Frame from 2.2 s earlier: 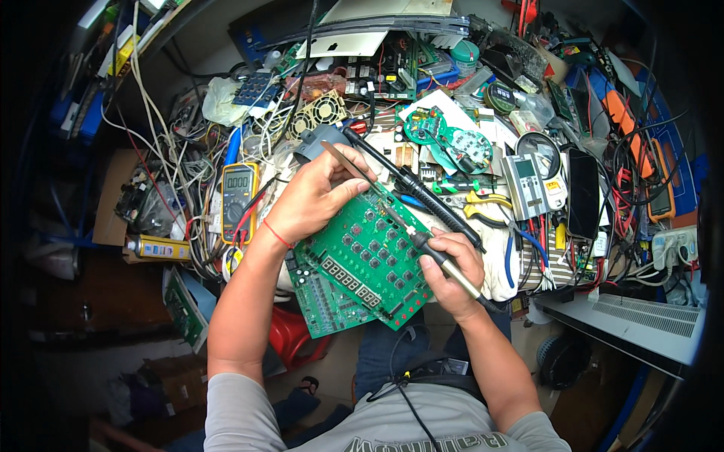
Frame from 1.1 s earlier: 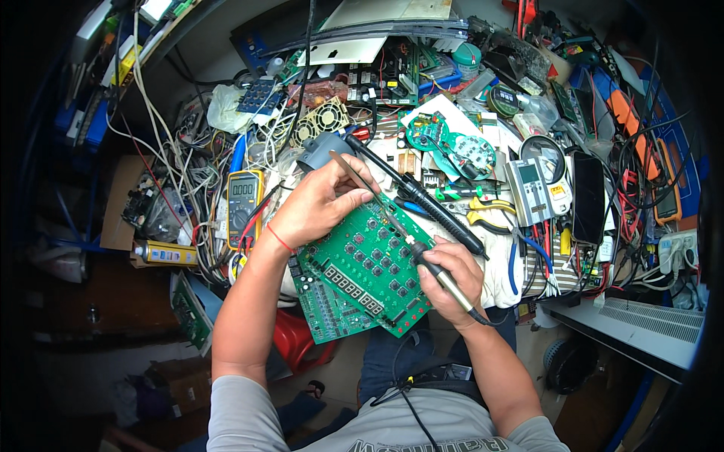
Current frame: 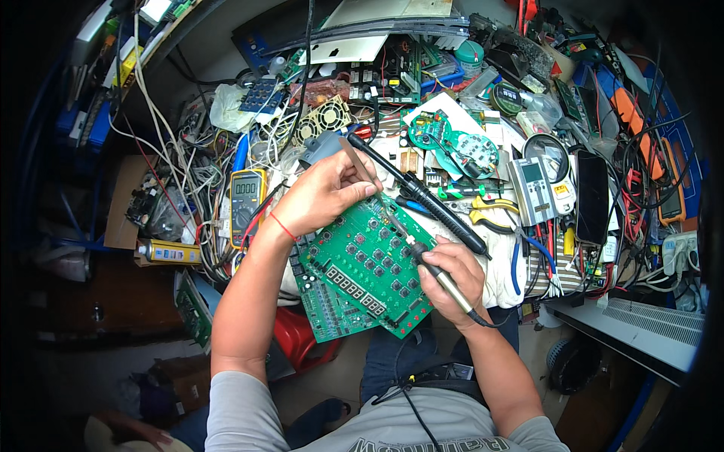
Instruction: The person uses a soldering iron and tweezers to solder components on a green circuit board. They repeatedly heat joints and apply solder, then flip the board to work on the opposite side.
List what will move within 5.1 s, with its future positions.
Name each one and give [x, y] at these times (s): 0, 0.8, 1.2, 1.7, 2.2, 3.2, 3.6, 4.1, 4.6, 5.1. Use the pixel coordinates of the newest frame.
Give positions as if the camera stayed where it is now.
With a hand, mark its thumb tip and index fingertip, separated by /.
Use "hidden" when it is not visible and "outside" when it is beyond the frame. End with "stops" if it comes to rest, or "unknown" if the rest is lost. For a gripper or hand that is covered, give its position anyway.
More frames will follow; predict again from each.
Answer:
soldering iron with silver and black handle: [432, 266] [432, 266] [433, 268] [445, 262] [454, 258] [440, 265] [433, 268] stops
metal tweezers: [360, 166] [360, 162] [357, 159] [261, 210] [258, 256] [314, 187] [350, 172] [349, 170] [354, 171] [355, 169]
left hand: [374, 188]/[374, 176] [376, 185]/[374, 175] [372, 182]/[368, 172] [264, 213]/[262, 205] [268, 256]/[261, 249] [333, 199]/[330, 180] [368, 190]/[366, 172] [369, 190]/[367, 175] stops
right hand: [421, 267]/[427, 255] [420, 268]/[425, 255] [421, 270]/[429, 257] [434, 266]/[445, 253] [442, 261]/[451, 245] [429, 268]/[440, 251] [422, 269]/[428, 255] stops

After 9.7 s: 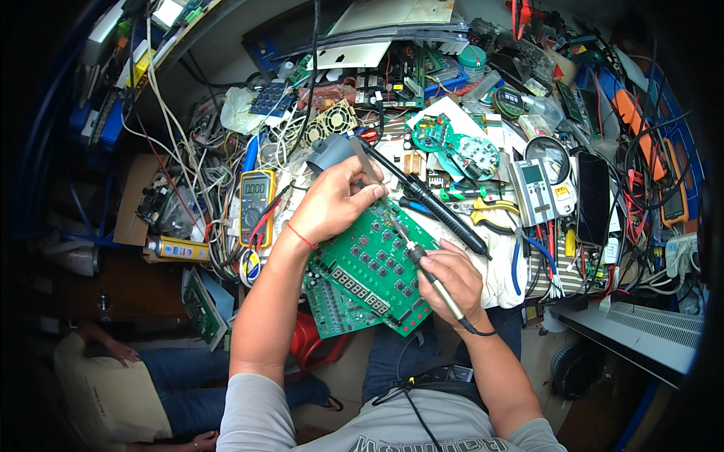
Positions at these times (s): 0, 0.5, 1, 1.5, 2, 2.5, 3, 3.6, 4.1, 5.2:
soldering iron with silver and black handle: [429, 270] [429, 272] [447, 267] [452, 259] [450, 264] [439, 273] [434, 272] stops
metal tweezers: [366, 166] [364, 163] [247, 246] [275, 265] [247, 265] [348, 182] [342, 183] [345, 188] [348, 183] [352, 183]
left hand: [382, 190]/[377, 182] [381, 188]/[377, 179] [264, 249]/[257, 241] [285, 262]/[278, 259] [263, 259]/[253, 250] [373, 197]/[369, 182] [366, 195]/[362, 182] [368, 198]/[364, 185] [371, 197]/[368, 187] [373, 196]/[371, 188]
right hand: [420, 272]/[423, 260] [420, 276]/[424, 262] [437, 267]/[445, 252] [442, 259]/[449, 241] [438, 265]/[446, 248] [428, 273]/[437, 259] [423, 274]/[429, 259] stops

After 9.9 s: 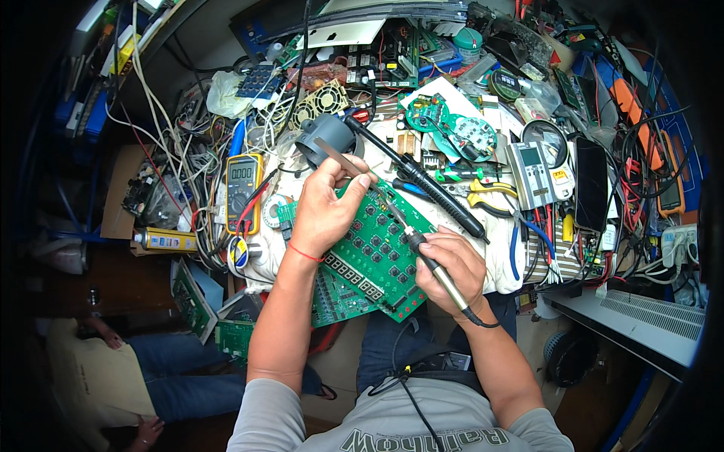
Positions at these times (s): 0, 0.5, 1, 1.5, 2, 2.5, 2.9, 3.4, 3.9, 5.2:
soldering iron with silver and black handle: hidden hidden hidden [429, 260] [428, 260] [429, 260] [429, 260] [448, 260] [470, 249] [443, 255]
metal tweezers: [345, 163] [346, 164] [343, 160] [345, 163] [345, 164] [346, 164] [344, 161] [332, 159] [233, 255] [337, 171]
left hand: [368, 178]/[365, 169] [369, 179]/[367, 171] [366, 176]/[365, 169] [368, 178]/[365, 170] [369, 180]/[366, 169] [369, 180]/[367, 171] [368, 177]/[366, 169] [359, 174]/[355, 161] [244, 248]/[241, 244] [364, 184]/[361, 172]

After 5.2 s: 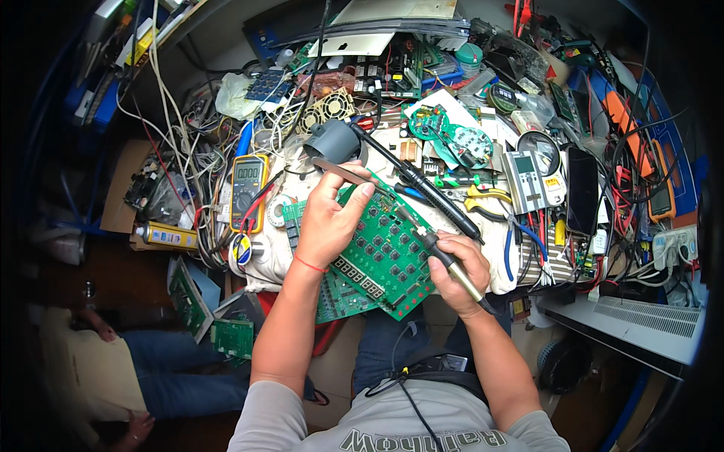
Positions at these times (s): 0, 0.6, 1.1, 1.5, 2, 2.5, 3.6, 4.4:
soldering iron with silver and black handle: [441, 255] [433, 258] [431, 261] stops
right hand: [430, 258]/[439, 242] [423, 258]/[428, 245] [421, 259]/[424, 249] stops

